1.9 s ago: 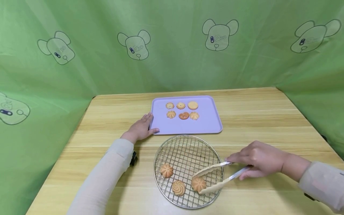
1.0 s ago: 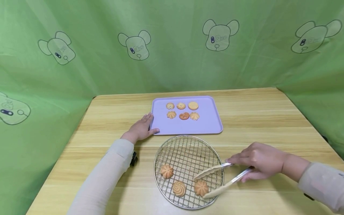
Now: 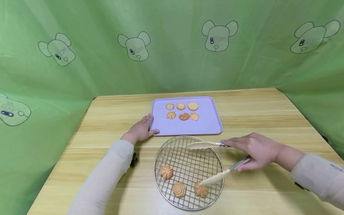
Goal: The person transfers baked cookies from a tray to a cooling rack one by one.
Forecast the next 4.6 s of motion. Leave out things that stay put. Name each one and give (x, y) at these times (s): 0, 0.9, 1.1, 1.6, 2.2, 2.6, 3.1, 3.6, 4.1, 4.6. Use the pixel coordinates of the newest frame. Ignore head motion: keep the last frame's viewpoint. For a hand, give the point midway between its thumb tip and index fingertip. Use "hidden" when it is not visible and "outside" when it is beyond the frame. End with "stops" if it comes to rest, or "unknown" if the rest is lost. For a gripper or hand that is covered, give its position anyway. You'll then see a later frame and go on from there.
metal tongs with cream tips: (221, 159) (217, 141) (216, 136) (215, 129) (213, 124) (212, 124) stops
right hand: (236, 154) (231, 140) (230, 136) (227, 129) (226, 124) (225, 123) (224, 122) (224, 122) (225, 122) (227, 122)

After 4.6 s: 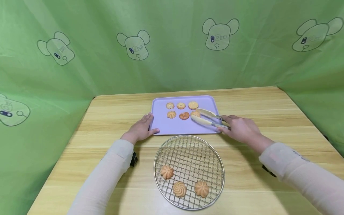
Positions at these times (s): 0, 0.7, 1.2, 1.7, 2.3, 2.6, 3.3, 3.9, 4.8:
metal tongs with cream tips: (214, 121) (213, 122) (208, 130) (201, 140) (195, 147) (194, 150) (194, 150) (196, 148) (202, 131)
flower-shaped cookie: (196, 114) (190, 115) (182, 126) (175, 139) (170, 150) (168, 153) (170, 155) stops
right hand: (228, 122) (227, 124) (222, 132) (215, 141) (210, 148) (208, 149) (208, 149) (208, 146) (214, 131)

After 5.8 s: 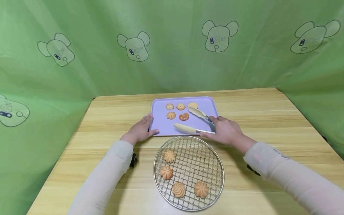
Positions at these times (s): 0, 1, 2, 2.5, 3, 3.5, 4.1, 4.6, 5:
metal tongs with cream tips: (202, 124) (200, 122) (200, 122) (202, 121) (202, 122) (203, 120) (205, 124) (205, 132) (206, 139)
pretzel-shaped cookie: (184, 117) (184, 117) (185, 115) (186, 117) (187, 116) (187, 116) (186, 120) (183, 128) (183, 137)
right hand: (213, 125) (211, 123) (211, 122) (213, 122) (214, 122) (214, 121) (217, 126) (218, 133) (219, 139)

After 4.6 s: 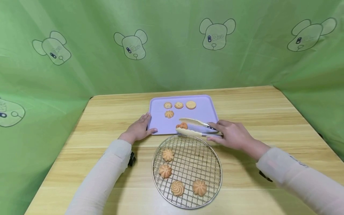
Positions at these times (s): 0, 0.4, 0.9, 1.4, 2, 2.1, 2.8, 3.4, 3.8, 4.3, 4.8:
metal tongs with cream tips: (203, 130) (204, 137) (204, 144) (204, 151) (204, 158) (204, 159) (204, 157) (202, 154) (199, 147) (196, 137) (194, 127)
pretzel-shaped cookie: (182, 127) (181, 136) (181, 146) (181, 157) (181, 166) (181, 168) (182, 170) stops
right hand: (216, 131) (217, 137) (217, 144) (216, 151) (216, 157) (216, 157) (216, 155) (214, 152) (210, 146) (207, 136) (206, 127)

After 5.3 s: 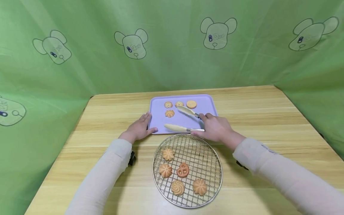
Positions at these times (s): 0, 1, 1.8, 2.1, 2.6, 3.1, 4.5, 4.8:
metal tongs with cream tips: (192, 122) (185, 120) (184, 118) (183, 118) (184, 118) (187, 117) (208, 124) (214, 127)
flower-shaped cookie: (169, 113) (169, 113) (169, 113) (169, 113) (169, 113) (171, 112) (184, 120) (188, 123)
right hand: (203, 123) (197, 121) (195, 120) (195, 119) (196, 118) (198, 117) (220, 125) (227, 128)

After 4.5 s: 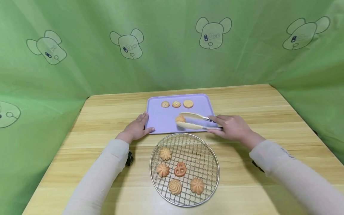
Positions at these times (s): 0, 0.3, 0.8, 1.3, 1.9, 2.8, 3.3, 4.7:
metal tongs with cream tips: (204, 123) (210, 126) (219, 130) (223, 137) (224, 144) (224, 154) (224, 154) (220, 145)
flower-shaped cookie: (181, 119) (185, 123) (193, 129) (196, 140) (197, 152) (201, 166) stops
right hand: (216, 124) (223, 127) (232, 132) (235, 138) (237, 144) (237, 152) (237, 153) (232, 143)

